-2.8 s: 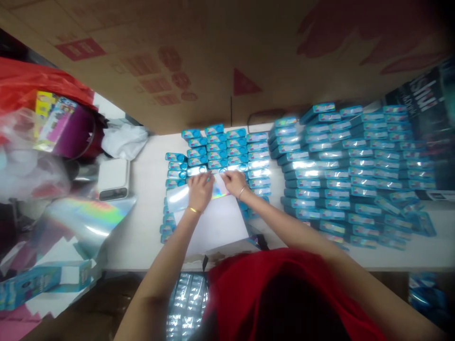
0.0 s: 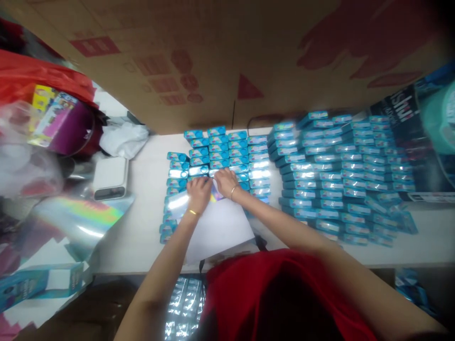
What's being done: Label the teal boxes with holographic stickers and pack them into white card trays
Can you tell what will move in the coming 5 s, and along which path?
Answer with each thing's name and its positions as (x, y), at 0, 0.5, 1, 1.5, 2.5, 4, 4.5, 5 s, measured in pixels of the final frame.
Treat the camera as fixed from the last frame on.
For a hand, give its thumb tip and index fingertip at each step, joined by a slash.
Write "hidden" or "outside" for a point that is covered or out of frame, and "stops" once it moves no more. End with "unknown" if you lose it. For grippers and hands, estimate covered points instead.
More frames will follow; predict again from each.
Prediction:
holographic sticker sheet with white backing: (215, 224) (217, 219) (208, 216) (208, 216) (208, 216) (212, 208) (204, 200) (204, 200)
holographic sticker strip: hidden (222, 209) (269, 213) (271, 210) (262, 212) hidden hidden hidden
holographic sticker strip: hidden hidden hidden hidden hidden (209, 198) (248, 249) (254, 248)
left hand: (211, 185)/(214, 181) (219, 210)/(216, 211) (260, 211)/(254, 213) (261, 210)/(260, 212) (244, 189)/(243, 184) (210, 212)/(207, 212) (239, 253)/(231, 253) (248, 255)/(241, 254)
right hand: (217, 178)/(215, 180) (219, 177)/(216, 176) (279, 208)/(274, 211) (278, 206)/(278, 213) (273, 204)/(269, 200) (219, 171)/(220, 170) (262, 248)/(260, 235) (259, 220)/(257, 203)

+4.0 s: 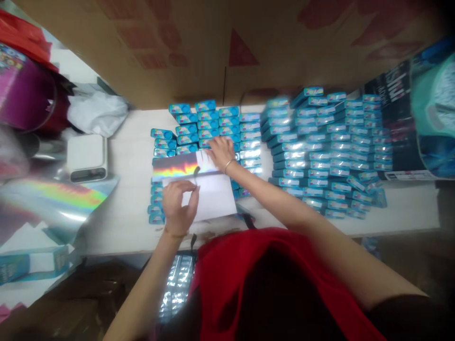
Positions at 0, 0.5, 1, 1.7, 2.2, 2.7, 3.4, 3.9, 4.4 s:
holographic sticker sheet with white backing: (201, 188) (190, 179) stops
holographic sticker strip: (196, 174) (236, 223) (242, 223) (254, 194) (239, 196) (236, 196) (236, 192) hidden hidden
left hand: (198, 189)/(194, 189) (227, 227)/(220, 228) (236, 229)/(229, 229) (250, 200)/(242, 200) (231, 198)/(229, 200) (229, 197)/(230, 200) (234, 200)/(237, 195) (260, 196)/(255, 169) (266, 189)/(268, 164)
right hand: (208, 148)/(209, 148) (250, 225)/(249, 213) (249, 199)/(247, 182) (274, 187)/(257, 190) (248, 196)/(249, 202) (242, 194)/(242, 199) (239, 196)/(232, 195) (262, 155)/(257, 148) (245, 129)/(243, 116)

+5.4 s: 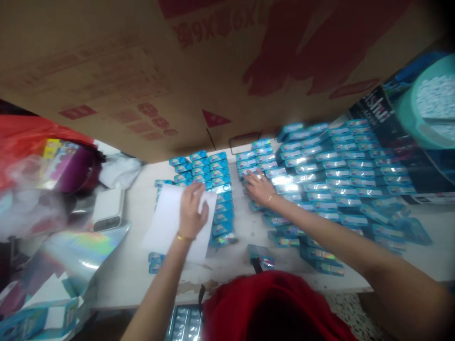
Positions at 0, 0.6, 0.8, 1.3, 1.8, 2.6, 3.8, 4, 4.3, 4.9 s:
holographic sticker sheet with white backing: (178, 222) (201, 233) (202, 230) (204, 229) (203, 226) (204, 225) (195, 214) (196, 224) (194, 228) (195, 227)
holographic sticker strip: hidden hidden hidden hidden (183, 193) (219, 155) hidden hidden hidden hidden
left hand: (207, 203)/(209, 185) (190, 220)/(193, 208) (185, 205)/(186, 195) (193, 196)/(197, 192) (181, 196)/(178, 199) (211, 156)/(211, 158) (183, 181)/(184, 177) (183, 195)/(180, 191) (179, 197)/(180, 194) (173, 208)/(170, 210)
right hand: (247, 191)/(242, 187) (206, 197)/(212, 201) (209, 197)/(212, 198) (203, 189)/(204, 193) (200, 187)/(199, 185) (227, 150)/(228, 154) (199, 178)/(195, 170) (189, 193)/(185, 184) (187, 192)/(189, 194) (187, 192)/(187, 191)

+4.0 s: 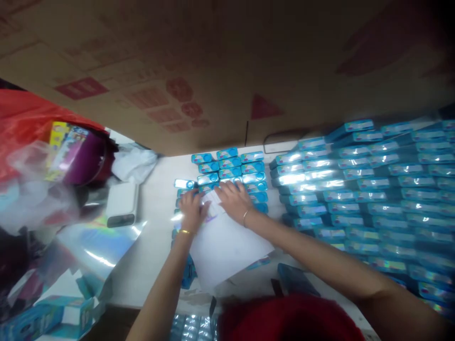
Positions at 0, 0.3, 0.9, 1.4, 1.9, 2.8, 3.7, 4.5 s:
holographic sticker sheet with white backing: (226, 239) (223, 244) (224, 243) (226, 242) (226, 242) (226, 242) (219, 252) (223, 250)
holographic sticker strip: hidden hidden (207, 223) (241, 182) (260, 165) (253, 167) hidden hidden
holographic sticker strip: hidden hidden hidden hidden hidden hidden (200, 220) (251, 183)
left hand: (209, 201)/(205, 194) (204, 203)/(205, 198) (201, 220)/(198, 222) (230, 180)/(225, 185) (249, 166)/(250, 169) (214, 176)/(217, 173) (198, 222)/(199, 223) (244, 181)/(236, 184)
right hand: (218, 199)/(213, 188) (214, 198)/(215, 199) (214, 197)/(213, 195) (250, 179)/(251, 186) (270, 162)/(269, 165) (260, 172)/(257, 169) (206, 208)/(207, 208) (263, 179)/(262, 184)

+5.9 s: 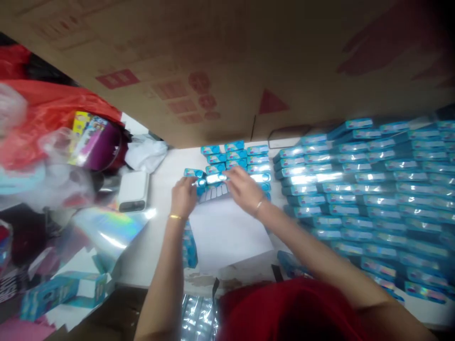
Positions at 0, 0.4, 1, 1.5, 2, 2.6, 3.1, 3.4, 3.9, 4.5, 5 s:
holographic sticker sheet with white backing: (226, 230) (225, 229) (227, 231) (226, 209) (226, 209) (226, 209) (226, 209) (228, 226) (230, 244) (225, 232) (225, 232)
holographic sticker strip: hidden hidden (195, 213) (239, 195) (271, 173) (266, 175) hidden hidden hidden hidden hidden
holographic sticker strip: hidden hidden hidden hidden hidden hidden hidden hidden hidden (200, 212) (278, 193)
left hand: (201, 184)/(204, 181) (199, 204)/(202, 196) (197, 220)/(197, 220) (230, 194)/(226, 197) (262, 174)/(263, 175) (257, 176)/(254, 170) (194, 169)/(194, 166) (203, 208)/(198, 193) (198, 207)/(202, 204) (187, 217)/(183, 220) (266, 193)/(264, 196)
right hand: (229, 181)/(222, 177) (215, 206)/(212, 206) (213, 205)/(211, 206) (249, 191)/(251, 198) (280, 173)/(279, 175) (276, 182)/(271, 183) (272, 175)/(271, 168) (229, 184)/(227, 175) (206, 199)/(208, 203) (208, 210)/(207, 211) (288, 191)/(288, 196)

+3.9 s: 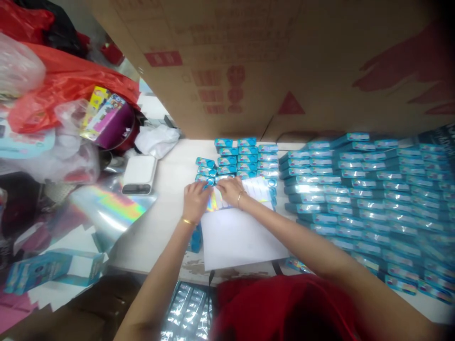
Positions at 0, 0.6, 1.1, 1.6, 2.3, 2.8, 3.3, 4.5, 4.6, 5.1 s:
holographic sticker sheet with white backing: (240, 227) (235, 217) (235, 217) (235, 217) (235, 217) (239, 231) (246, 253) (224, 231) (222, 225) (222, 225)
holographic sticker strip: hidden (218, 193) (287, 185) (275, 180) (270, 182) hidden hidden hidden hidden hidden
holographic sticker strip: hidden hidden hidden hidden hidden hidden hidden (154, 260) (174, 251) (297, 223)
left hand: (210, 192)/(213, 190) (209, 194)/(203, 197) (278, 184)/(275, 187) (268, 179)/(270, 182) (256, 171)/(258, 166) (207, 208)/(205, 201) (214, 219)/(218, 210) (148, 262)/(81, 251) (159, 256)/(101, 239) (283, 220)/(264, 195)
right hand: (218, 186)/(218, 191) (228, 191)/(223, 193) (297, 184)/(295, 189) (283, 179)/(282, 182) (285, 190)/(280, 188) (248, 196)/(245, 186) (224, 206)/(227, 212) (189, 199)/(192, 196) (207, 203)/(197, 202) (309, 223)/(305, 228)

